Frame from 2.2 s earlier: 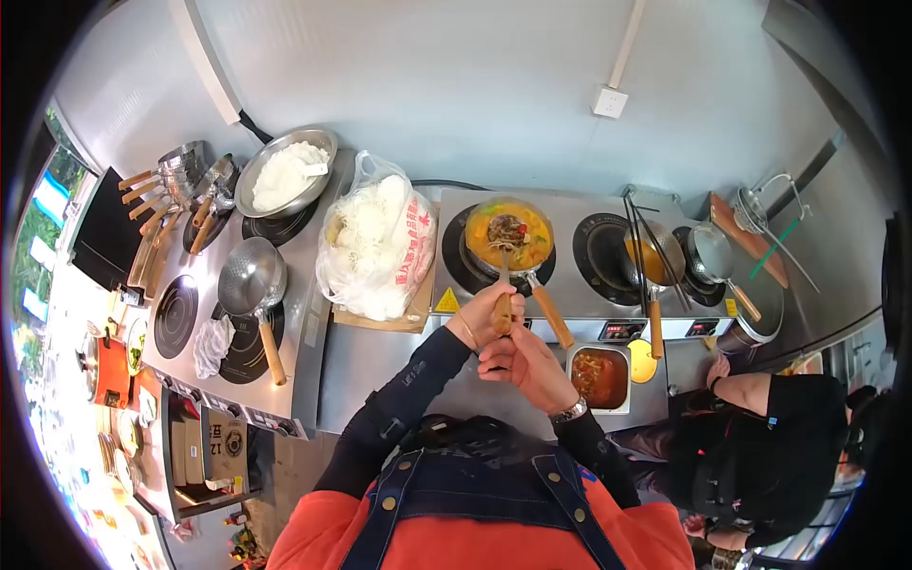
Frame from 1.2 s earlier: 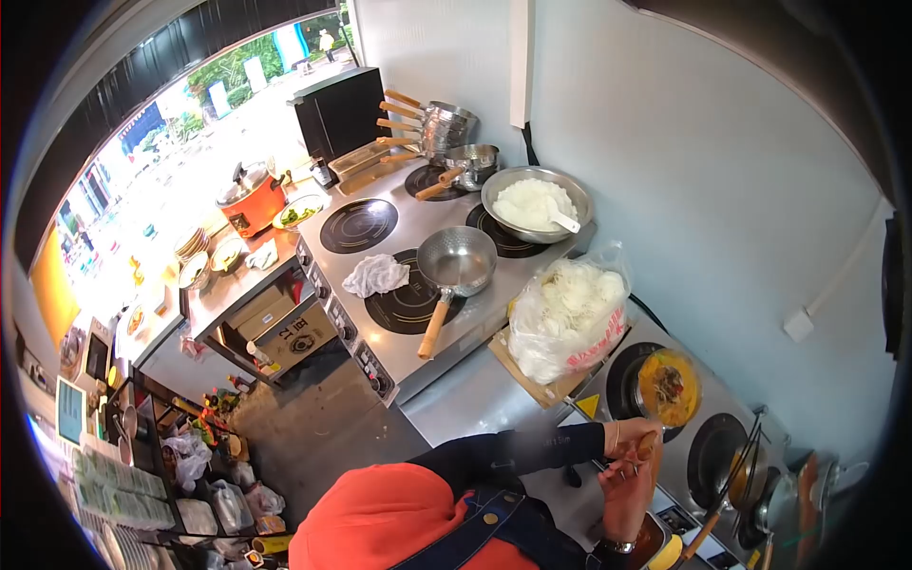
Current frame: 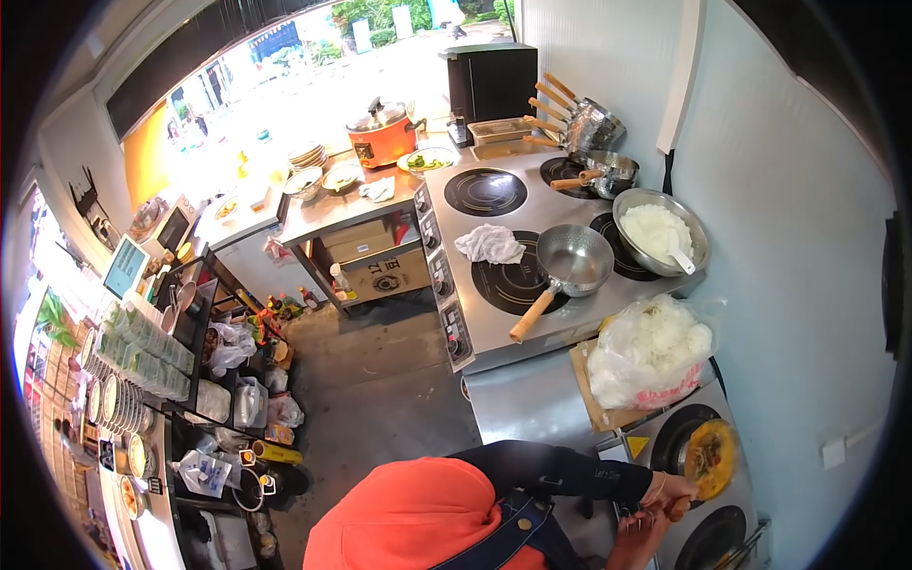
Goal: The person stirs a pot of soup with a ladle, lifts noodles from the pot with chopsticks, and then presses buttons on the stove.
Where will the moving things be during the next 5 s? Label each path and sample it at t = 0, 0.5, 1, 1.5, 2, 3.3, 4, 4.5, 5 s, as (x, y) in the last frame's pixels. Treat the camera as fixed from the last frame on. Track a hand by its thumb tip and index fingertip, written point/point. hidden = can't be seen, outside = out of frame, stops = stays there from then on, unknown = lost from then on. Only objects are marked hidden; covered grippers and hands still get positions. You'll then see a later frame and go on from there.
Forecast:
right hand: (662, 517)/(668, 504) (658, 520)/(657, 505) (665, 536)/(661, 527) (661, 540)/(659, 529) unknown

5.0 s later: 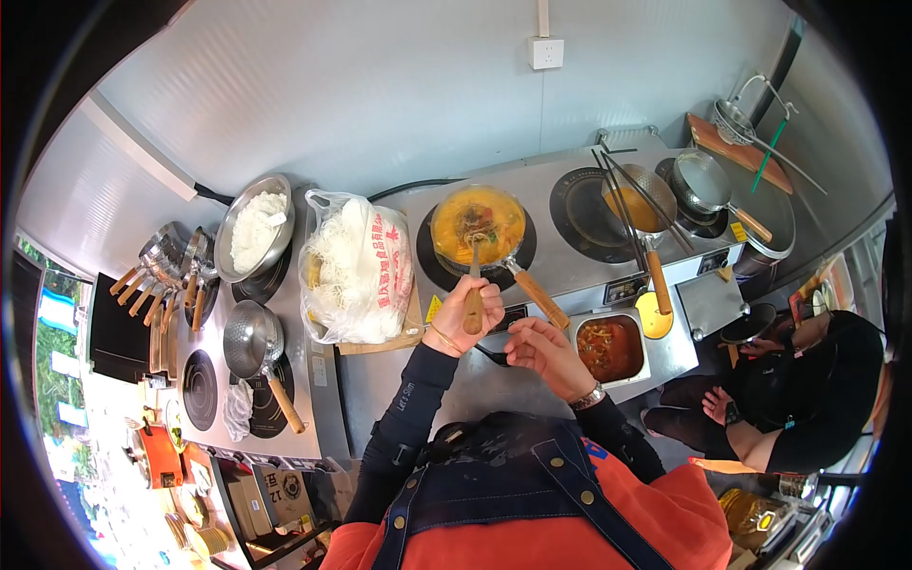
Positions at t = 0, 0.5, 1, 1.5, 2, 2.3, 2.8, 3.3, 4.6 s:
wooden-handled strainer ladle: (475, 269) (474, 269) (474, 270) (474, 269) (473, 271) (474, 270) (478, 269) (480, 265) (453, 266)
pair of long black chopsticks: (620, 209) (620, 209) (620, 209) (620, 209) (620, 209) (620, 209) (620, 209) (622, 202) (540, 211)
left hand: (481, 279)/(481, 288) (481, 280)/(480, 288) (480, 282)/(480, 289) (480, 282)/(481, 290) (480, 282)/(480, 290) (480, 282)/(480, 290) (483, 282)/(476, 296) (481, 280)/(480, 289) (449, 274)/(444, 285)

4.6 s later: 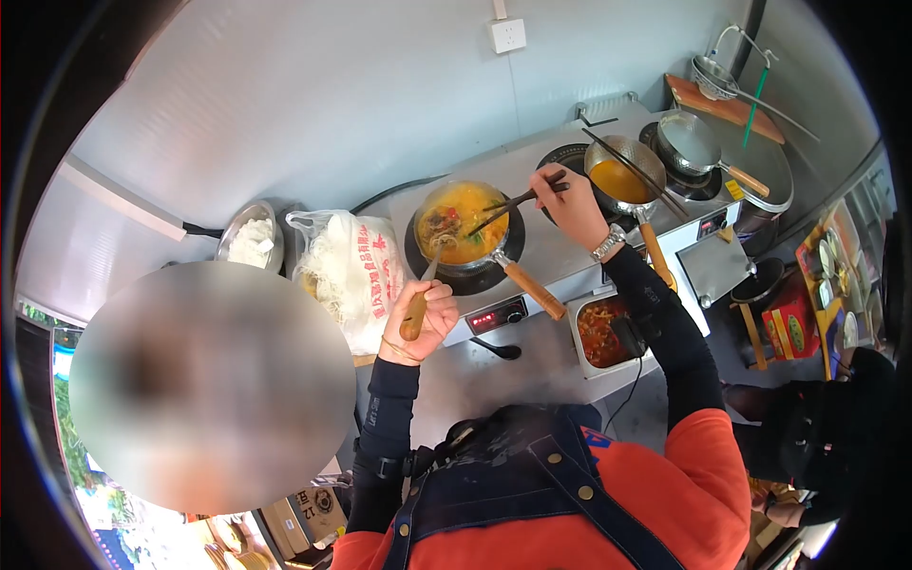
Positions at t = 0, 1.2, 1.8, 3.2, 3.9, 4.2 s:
pair of long black chopsticks: (516, 201) (538, 195) (528, 207) (498, 246) (508, 220) (511, 226)
right hand: (531, 185)/(535, 188) (579, 183)/(572, 192) (544, 185)/(547, 196) (509, 253)/(511, 249) (524, 227)/(527, 226) (521, 218)/(526, 221)

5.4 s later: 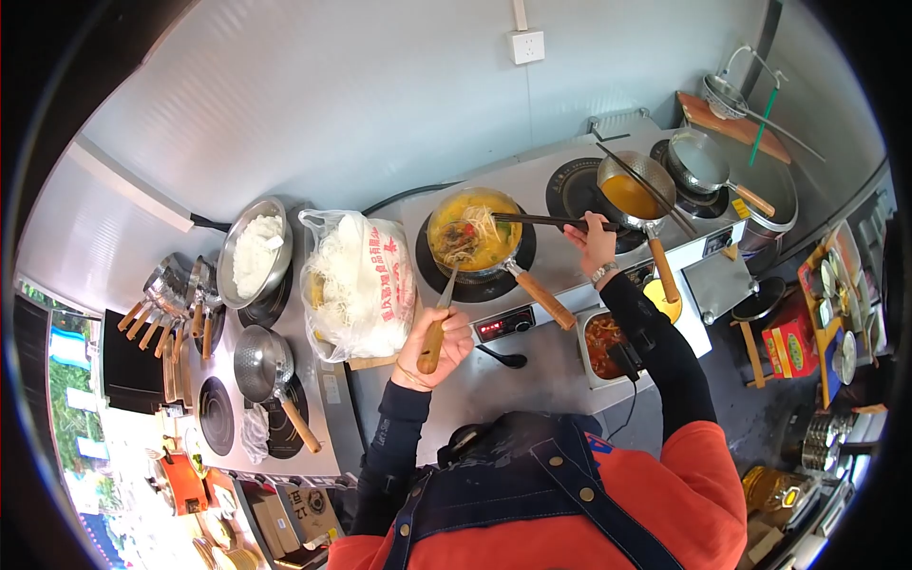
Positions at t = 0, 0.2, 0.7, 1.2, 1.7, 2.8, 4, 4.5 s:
pair of long black chopsticks: (553, 221) (564, 218) (570, 182) (519, 247) (522, 245) (534, 226) (559, 211) (523, 232)
right hand: (589, 213)/(585, 217) (599, 211)/(595, 217) (617, 180)/(611, 187) (529, 250)/(534, 250) (530, 228)/(535, 233) (543, 209)/(545, 218) (596, 207)/(587, 213) (530, 229)/(536, 232)

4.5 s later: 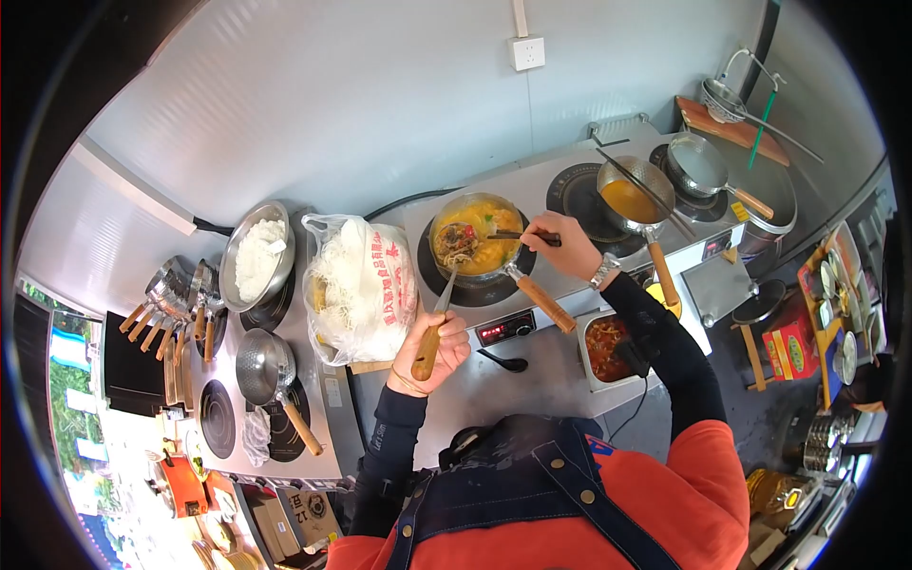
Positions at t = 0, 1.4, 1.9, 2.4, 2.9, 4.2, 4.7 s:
pair of long black chopsticks: (523, 237) (550, 220) (563, 177) (559, 196) (541, 227) (558, 269) (615, 208)
left hand: (441, 315)/(445, 322) (439, 321)/(443, 327) (444, 324)/(446, 330) (443, 322)/(445, 329) (451, 314)/(455, 322) (459, 315)/(464, 319) (459, 317)/(464, 321)
right hand: (530, 234)/(537, 236) (596, 213)/(585, 220) (621, 172)/(608, 180) (608, 185)/(595, 195) (554, 218)/(561, 221) (586, 292)/(590, 285) (630, 249)/(631, 240)

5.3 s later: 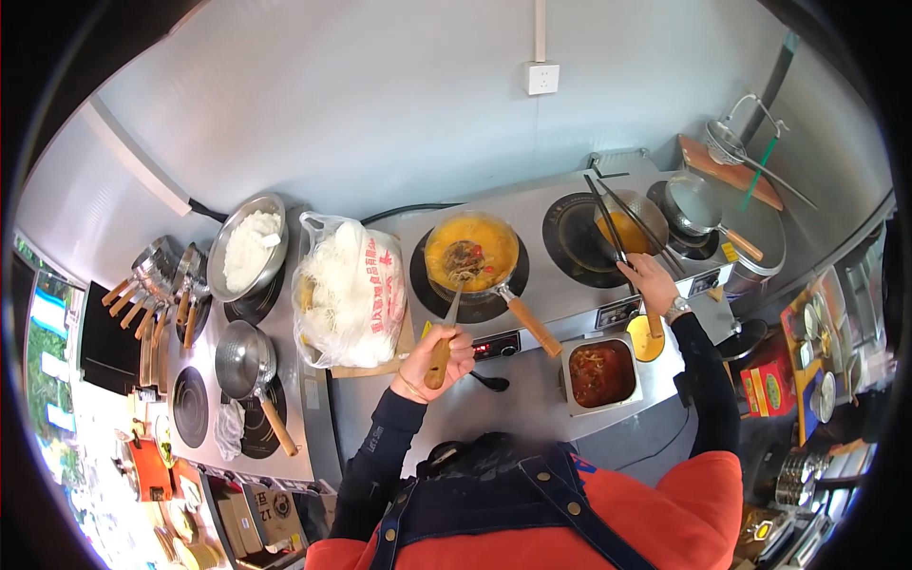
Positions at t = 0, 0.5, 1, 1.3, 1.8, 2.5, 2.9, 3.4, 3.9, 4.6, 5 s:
left hand: (453, 329)/(455, 336) (457, 326)/(451, 339) (457, 328)/(459, 337) (461, 328)/(461, 337) (467, 322)/(465, 332) (474, 318)/(468, 331) (474, 320)/(469, 331) (471, 317)/(467, 330) stops
right hand: (641, 284)/(622, 263) (601, 343)/(588, 326) (492, 415)/(484, 411) stops

